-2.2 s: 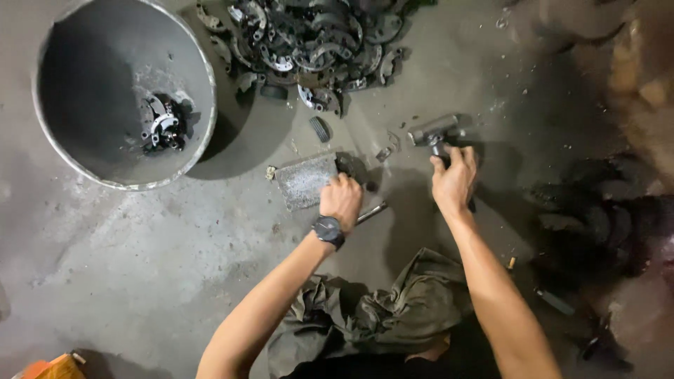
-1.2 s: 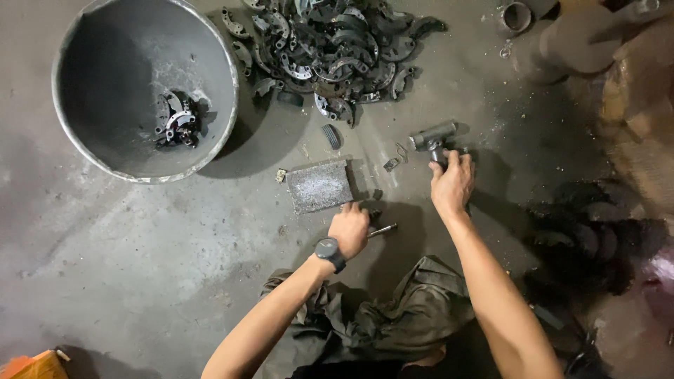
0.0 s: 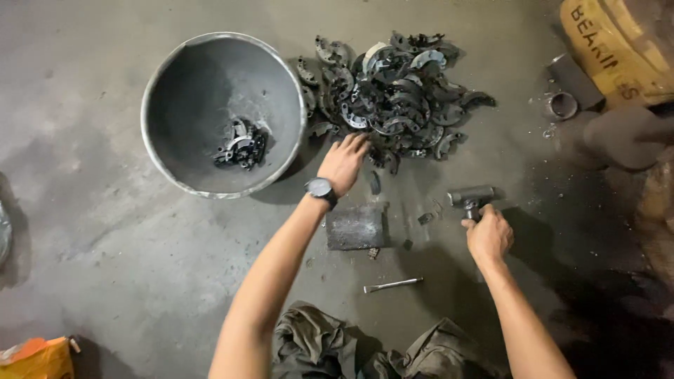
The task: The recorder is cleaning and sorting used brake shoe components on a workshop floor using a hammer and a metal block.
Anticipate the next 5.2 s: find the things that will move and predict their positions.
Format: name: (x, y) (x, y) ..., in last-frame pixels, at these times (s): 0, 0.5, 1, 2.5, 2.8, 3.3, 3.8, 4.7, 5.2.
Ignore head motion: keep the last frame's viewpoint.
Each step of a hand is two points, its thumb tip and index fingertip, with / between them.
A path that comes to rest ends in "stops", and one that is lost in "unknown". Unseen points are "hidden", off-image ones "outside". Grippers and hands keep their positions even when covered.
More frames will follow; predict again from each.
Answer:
steel hammer: (473, 206) (473, 205) (473, 206) (423, 214) (389, 223) (398, 212) (400, 214) (435, 224) (457, 232)
rectangular metal block: (356, 227) (356, 227) (356, 227) (356, 227) (356, 227) (356, 227) (356, 227) (361, 211) (378, 230)
curved brake shoe: (369, 151) (360, 158) hidden (232, 118) stops
curved brake shoe: hidden hidden hidden (365, 216) (360, 221) (364, 216) (364, 217) (367, 212) (380, 231)
left hand: (359, 159)/(367, 140) (355, 172)/(351, 160) (287, 131)/(271, 112) (365, 233)/(357, 223) (364, 234)/(359, 225) (363, 235)/(358, 227) (363, 234)/(358, 227) (368, 236)/(345, 200) (368, 259)/(367, 207)
right hand: (465, 221)/(482, 212) (465, 221)/(482, 211) (465, 219)/(482, 212) (413, 235)/(417, 239) (386, 233)/(396, 233) (395, 228)/(401, 222) (398, 231)/(404, 223) (421, 235)/(422, 234) (443, 246)/(444, 255)

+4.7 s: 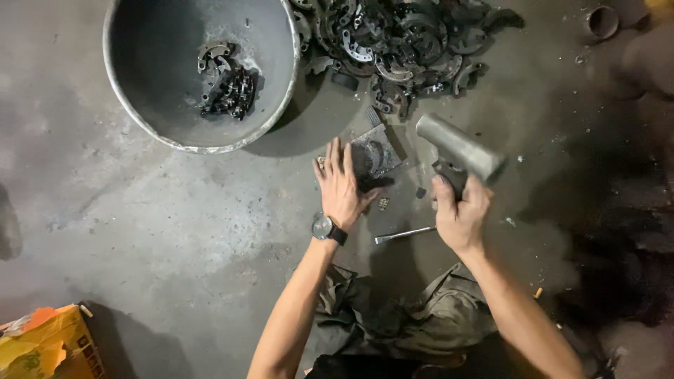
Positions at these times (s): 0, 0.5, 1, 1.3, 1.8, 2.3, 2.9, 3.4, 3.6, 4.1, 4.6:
steel hammer: (453, 166) (472, 173) (435, 181) (428, 174) (402, 161) (431, 146) (474, 148) (475, 147) (477, 149) (478, 144) (490, 146)
rectangular metal block: (371, 156) (394, 176) (378, 182) stops
curved brake shoe: (372, 158) (385, 177) (379, 170) (382, 172) (378, 171) (382, 171) (365, 182) (256, 121) (200, 90) stops
curved brake shoe: hidden hidden hidden hidden hidden hidden (309, 69) (309, 69) (319, 99) (338, 162) (384, 160)
dark brake lining piece: hidden hidden hidden hidden hidden hidden (385, 168) (385, 168) (385, 168) (385, 168) (436, 125)
left hand: (375, 184)/(350, 146) (376, 207)/(374, 152) (372, 181)/(370, 172) (372, 181)/(366, 165) (371, 180)/(371, 166) (372, 181)/(371, 169) (359, 189)/(353, 179) (299, 133)/(297, 112) (315, 101)/(308, 74) (324, 164)/(322, 148) (377, 168)/(395, 150)
right hand: (438, 178)/(438, 178) (457, 189)/(457, 199) (427, 200)/(431, 211) (424, 194)/(434, 199) (406, 181)/(418, 182) (426, 172)/(432, 176) (469, 166)/(486, 155) (465, 171)/(483, 166) (466, 173)/(485, 167) (467, 168)/(487, 160) (486, 174)/(492, 173)

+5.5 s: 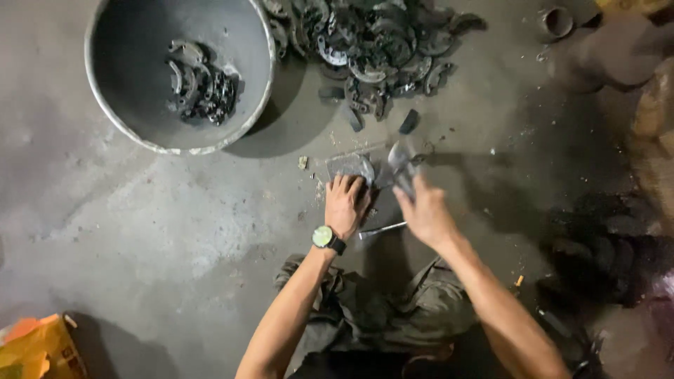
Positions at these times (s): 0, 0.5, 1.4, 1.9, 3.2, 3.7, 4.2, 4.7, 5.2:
steel hammer: (401, 171) (410, 162) (471, 139) (476, 138) (477, 140) stops
curved brake shoe: (363, 172) (362, 170) (304, 144) (221, 46) stops
curved brake shoe: (355, 99) (355, 99) (355, 99) (355, 99) (368, 140) (257, 88) hidden hidden hidden
curved brake shoe: hidden hidden hidden hidden hidden hidden hidden (389, 92) (372, 162)
left hand: (371, 189)/(364, 174) (369, 189)/(362, 174) (295, 175)/(297, 147) (339, 116)/(327, 107) (360, 147)/(375, 137) (269, 92)/(264, 80) (365, 107)/(368, 83) (376, 104)/(381, 106) (365, 169)/(365, 174)
right hand: (399, 186)/(410, 184) (406, 183)/(411, 180) (465, 165)/(479, 160) (464, 162)/(482, 158) (465, 163)/(484, 161) stops

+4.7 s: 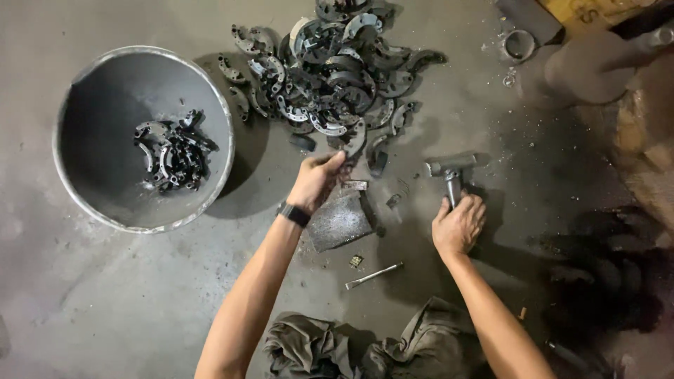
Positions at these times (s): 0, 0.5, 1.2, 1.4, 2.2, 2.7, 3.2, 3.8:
steel hammer: (453, 177) (453, 180) (419, 198) (372, 224) (412, 214) (413, 222) (395, 232) (373, 211)
curved brake shoe: (353, 142) (345, 210) (351, 224) (350, 225) (348, 217) (348, 215) (347, 214) (343, 221)
left hand: (341, 155)/(347, 156) (339, 218)/(341, 222) (338, 225)/(328, 217) (338, 226)/(330, 219) (336, 224)/(326, 217) (335, 224)/(326, 217) stops
right hand: (444, 200)/(463, 196) (445, 201)/(464, 198) (411, 225)/(414, 232) (378, 239)/(387, 238) (390, 239)/(394, 233) (393, 238)/(395, 231) (373, 238)/(381, 218) (377, 237)/(388, 237)

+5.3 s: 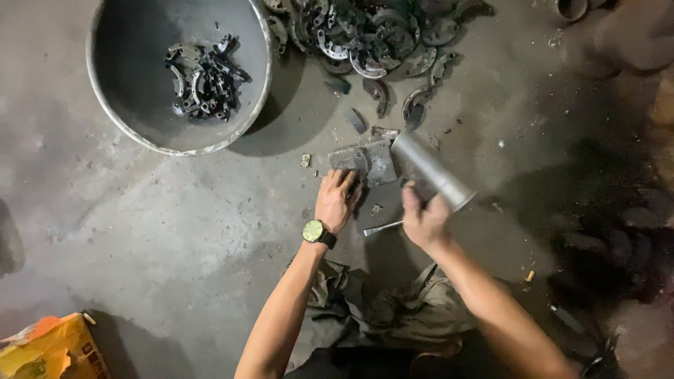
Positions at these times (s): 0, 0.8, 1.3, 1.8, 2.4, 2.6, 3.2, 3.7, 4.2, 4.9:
steel hammer: (427, 181) (404, 151) (414, 156) (411, 166) (395, 175) (420, 161) (390, 174) (417, 159) (473, 158) (473, 154)
thin steel chisel: (390, 225) (390, 225) (390, 225) (390, 225) (390, 225) (390, 225) (390, 225) (390, 225) (390, 225) (365, 171)
left hand: (359, 189)/(356, 173) (356, 192)/(353, 176) (355, 191)/(352, 176) (355, 194)/(352, 178) (355, 196)/(351, 180) (354, 195)/(351, 180) (353, 197)/(350, 181) (353, 195)/(349, 181) (365, 199)/(339, 151) (368, 176)/(377, 166)
right hand: (408, 188)/(409, 188) (394, 175)/(400, 168) (398, 173)/(406, 167) (398, 177)/(403, 181) (391, 194)/(395, 193) (405, 186)/(410, 177) (386, 187)/(393, 174) (413, 183)/(422, 190) (455, 190)/(471, 178) (456, 177)/(472, 160)

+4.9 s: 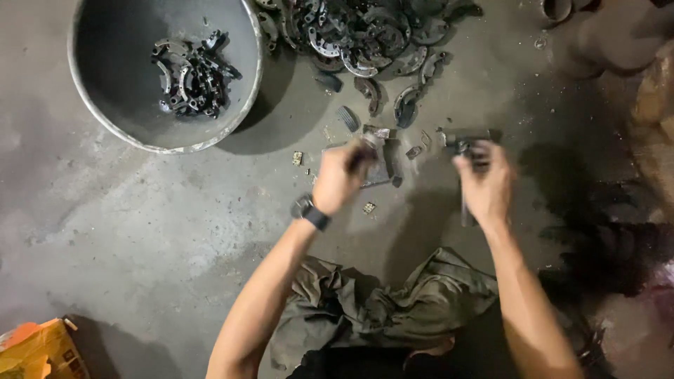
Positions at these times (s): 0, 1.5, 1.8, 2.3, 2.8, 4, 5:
steel hammer: (468, 144) (420, 168) (414, 170) (410, 147) (454, 148) (454, 148) (422, 157)
thin steel chisel: (361, 156) (364, 142) (364, 142) (360, 144) (310, 140) hidden (299, 146)
left hand: (365, 166)/(373, 156) (364, 150)/(367, 137) (363, 150)/(366, 138) (360, 154)/(370, 140) (312, 150)/(305, 142) (341, 105)/(352, 80) (316, 156)/(332, 148)
right hand: (451, 168)/(466, 152) (413, 187)/(418, 183) (409, 190)/(412, 187) (410, 165)/(409, 151) (451, 164)/(464, 138) (447, 158)/(464, 146) (416, 166)/(415, 161)

